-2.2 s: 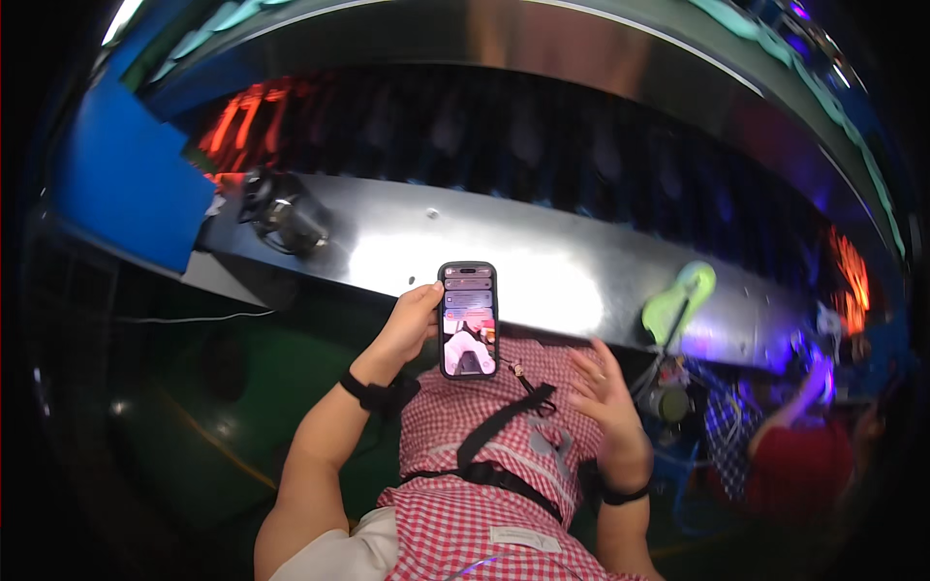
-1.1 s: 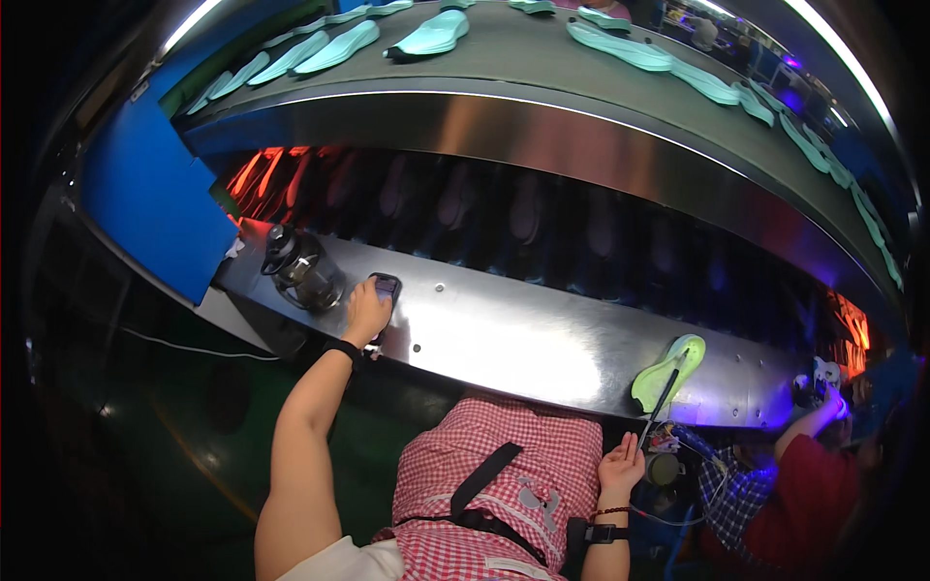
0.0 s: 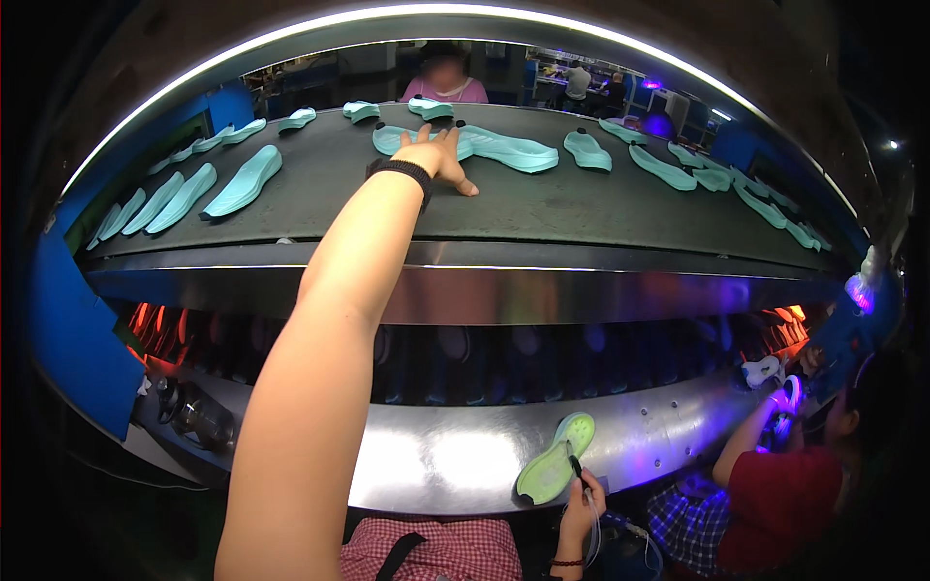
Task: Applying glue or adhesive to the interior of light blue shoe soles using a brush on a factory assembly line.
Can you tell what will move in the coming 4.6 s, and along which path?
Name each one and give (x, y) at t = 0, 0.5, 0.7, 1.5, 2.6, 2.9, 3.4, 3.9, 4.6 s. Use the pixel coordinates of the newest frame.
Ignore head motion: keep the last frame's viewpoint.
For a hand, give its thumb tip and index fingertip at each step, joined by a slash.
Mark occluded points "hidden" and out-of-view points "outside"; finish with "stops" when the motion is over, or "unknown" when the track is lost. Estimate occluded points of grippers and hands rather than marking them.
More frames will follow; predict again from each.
black-handled glue brush: (578, 471) (592, 467) (596, 463) (502, 521) (410, 509) (432, 570) (421, 533) outside (424, 560)
light blue shoe sole: (414, 142) (425, 178) (332, 256) (412, 521) (406, 514) (372, 495) (389, 515) (337, 487) (322, 471)
left hand: (470, 195)/(452, 131) (408, 204)/(389, 187) (247, 266)/(254, 255) (369, 487)/(421, 495) (353, 487)/(403, 480) (316, 472)/(372, 470) (327, 484)/(391, 486) (270, 477)/(330, 457) (245, 470)/(315, 441)
right hand: (576, 482)/(581, 474) (584, 463)/(588, 457) (595, 458)/(598, 451) (515, 520)/(516, 500) (394, 507)/(393, 491) (416, 579)/(406, 562) (406, 536)/(403, 519) outside (423, 565)/(416, 550)

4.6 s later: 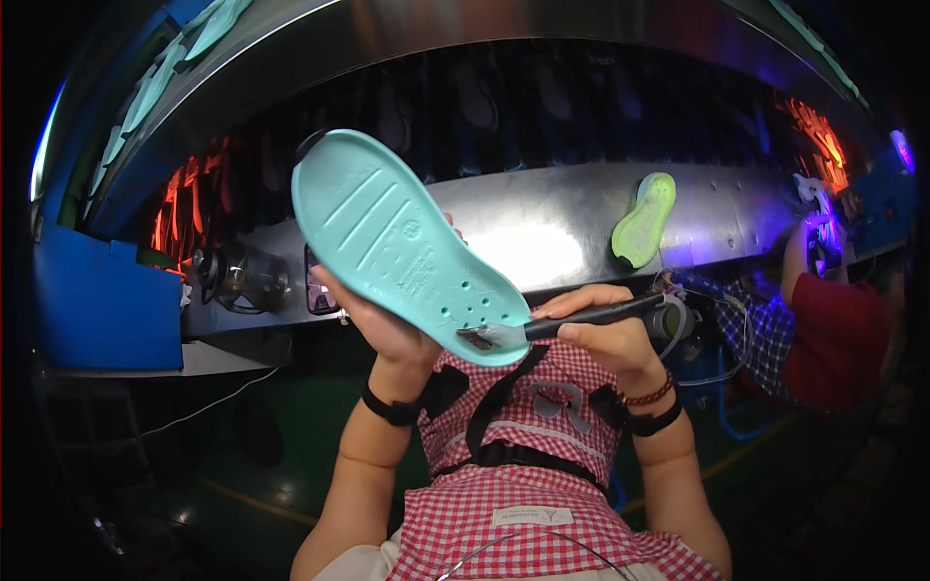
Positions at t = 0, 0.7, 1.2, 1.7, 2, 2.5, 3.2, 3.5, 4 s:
black-handled glue brush: (564, 322) (589, 385) (591, 386) (588, 368) (538, 327) (548, 375) (590, 357) (569, 391) (563, 335)
light blue shoe sole: (407, 250) (538, 295) (507, 321) (452, 295) (474, 307) (462, 294) (425, 278) (418, 269) (418, 247)
left hand: (312, 272)/(399, 200) (478, 298)/(518, 307) (450, 303)/(497, 305) (373, 257)/(452, 244) (400, 269)/(486, 254) (378, 266)/(472, 232) (325, 269)/(428, 217) (317, 264)/(424, 211) (316, 254)/(420, 196)
right hand: (560, 333)/(548, 314) (573, 410)/(558, 393) (591, 400)/(572, 391) (575, 382)/(570, 355) (528, 335)/(523, 314) (524, 383)/(509, 360) (569, 372)/(558, 349) (570, 416)/(553, 392) (568, 350)/(558, 330)

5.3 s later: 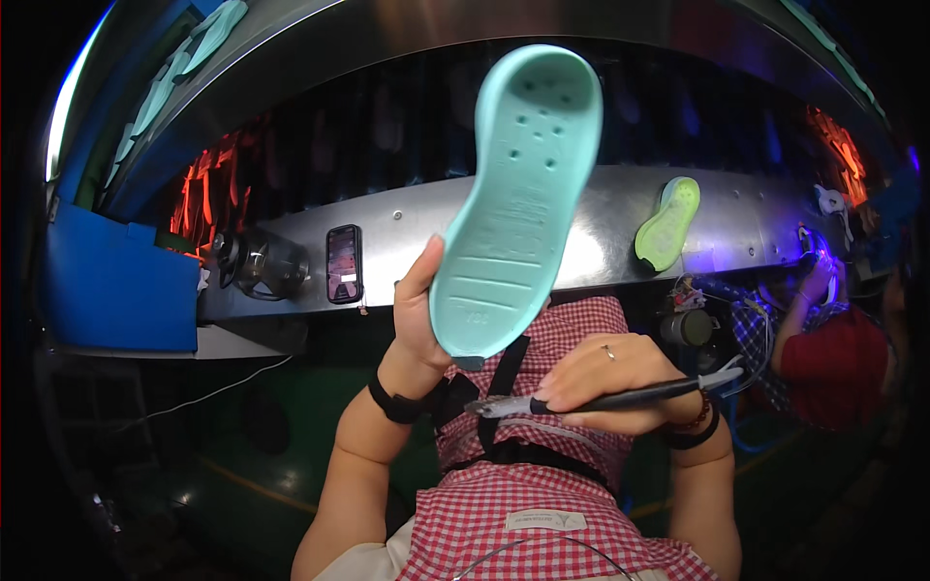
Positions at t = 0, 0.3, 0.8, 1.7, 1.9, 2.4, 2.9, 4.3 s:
black-handled glue brush: (584, 401) (603, 392) (618, 384) (650, 242) (613, 311) (641, 267) (649, 258) (612, 273)
light blue shoe sole: (514, 211) (561, 298) (535, 319) (536, 285) (524, 260) outside outside outside
light blue shoe sole: hidden hidden hidden hidden outside outside outside (479, 270)
left hand: (425, 235)/(505, 220) (512, 281)/(546, 289) (500, 305)/(523, 312) (497, 285)/(532, 279) (479, 269)/(512, 258) (211, 32)/(264, 6) outside (425, 245)/(484, 242)
right hand: (570, 421)/(561, 407) (597, 396)/(576, 394) (614, 378)/(590, 379) (631, 244)/(628, 226) (592, 302)/(586, 283) (654, 271)/(640, 254) (658, 263)/(646, 248) (608, 279)/(600, 259)

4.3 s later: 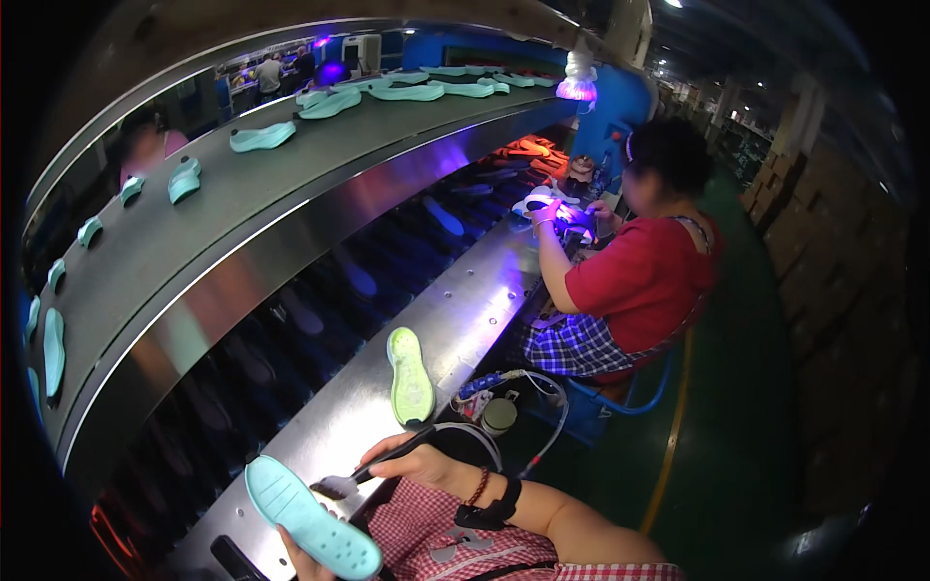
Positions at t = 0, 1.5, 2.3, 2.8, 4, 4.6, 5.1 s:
black-handled glue brush: (378, 463) (364, 531) (377, 523) (381, 542) (404, 535) (376, 557) (391, 570)
light blue shoe sole: (310, 519) (338, 526) (267, 532) (274, 493) (319, 547) (305, 539) (287, 550)
left hand: (263, 525)/(296, 497) (282, 538)/(308, 498) (228, 570)/(236, 504) (267, 554)/(296, 509) (264, 568)/(298, 544) (249, 555)/(279, 508) (229, 577)/(242, 511)
right hand: (377, 470)/(363, 460) (356, 548)/(339, 541) (376, 532)/(356, 523) (385, 559)/(364, 549) (417, 544)/(392, 544) (374, 563)/(353, 558) outside

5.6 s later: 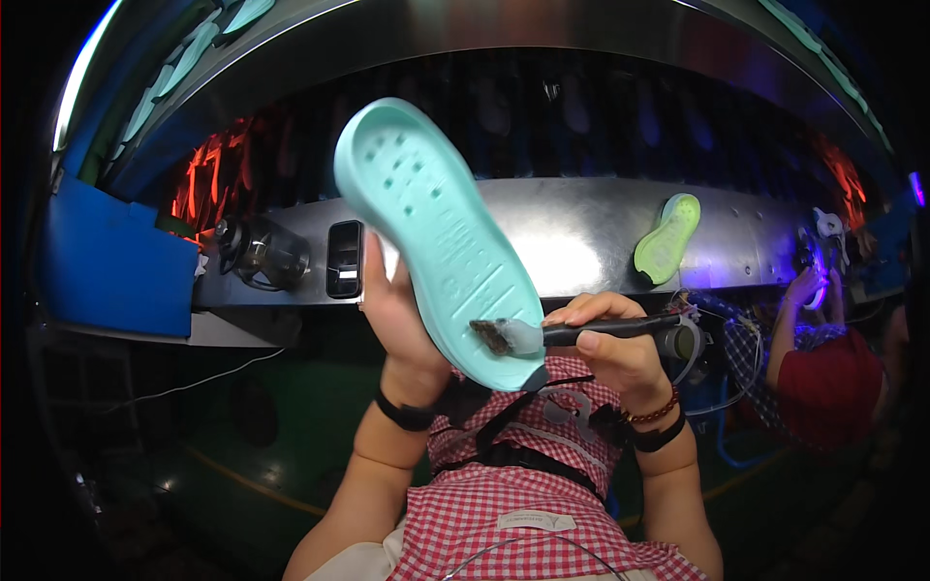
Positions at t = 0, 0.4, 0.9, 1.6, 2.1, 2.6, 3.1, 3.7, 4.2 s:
black-handled glue brush: (578, 333) (575, 348) (579, 355) (600, 392) (617, 344) (565, 327) (590, 299) (607, 339) (636, 283)
light blue shoe sole: (442, 245) (481, 212) (498, 203) (548, 324) (523, 311) (537, 275) (515, 271) (471, 232) outside
left hand: (345, 245)/(434, 200) (407, 258)/(493, 225) (419, 242)/(494, 219) (518, 302)/(539, 314) (490, 296)/(509, 303) (472, 278)/(512, 273) (464, 281)/(499, 274) (401, 258)/(447, 236) outside
right hand: (577, 352)/(563, 331) (562, 361)/(556, 338) (559, 373)/(552, 352) (598, 402)/(578, 394) (611, 355)/(592, 340) (552, 331)/(540, 317) (576, 300)/(570, 282) (617, 352)/(607, 337) (650, 290)/(642, 271)

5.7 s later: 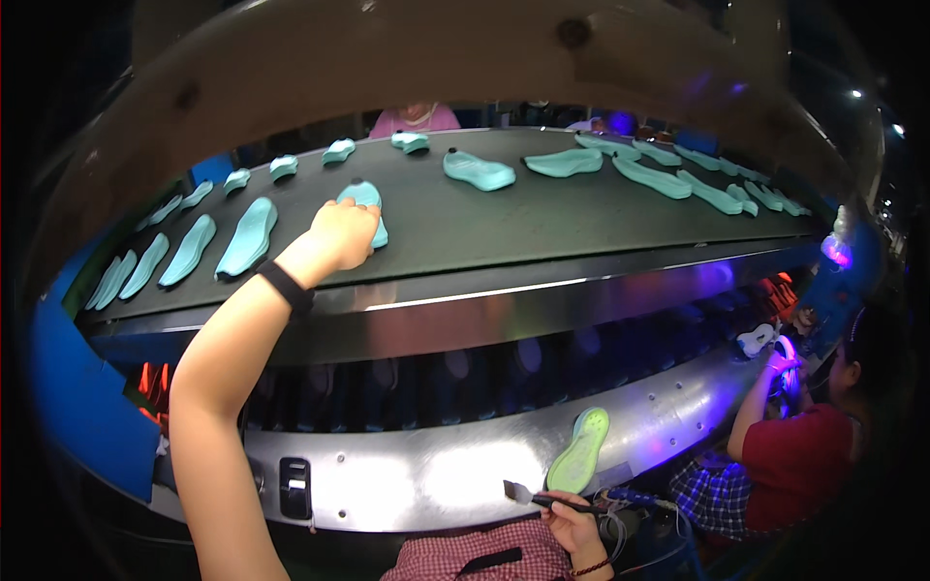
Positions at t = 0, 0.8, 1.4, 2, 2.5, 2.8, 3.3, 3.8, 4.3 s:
black-handled glue brush: (552, 501) (512, 522) (452, 540) (474, 576) (481, 578) (484, 573) (483, 564) outside outside
light blue shoe sole: (363, 212) (426, 523) (437, 532) (421, 543) (375, 522) (367, 520) (436, 506) (452, 553) (420, 545)
left hand: (359, 252)/(362, 224) (387, 511)/(441, 506) (389, 513)/(430, 500) (374, 511)/(439, 517) (311, 509)/(376, 489) (299, 510)/(372, 485) (385, 521)/(424, 509) (426, 546)/(450, 544) (367, 530)/(411, 529)
right hand: (556, 506)/(550, 494) (513, 526)/(505, 513) (438, 543)/(435, 529) outside/(443, 580) outside/(457, 578) (474, 580)/(462, 570) outside/(459, 570) outside outside/(478, 580)

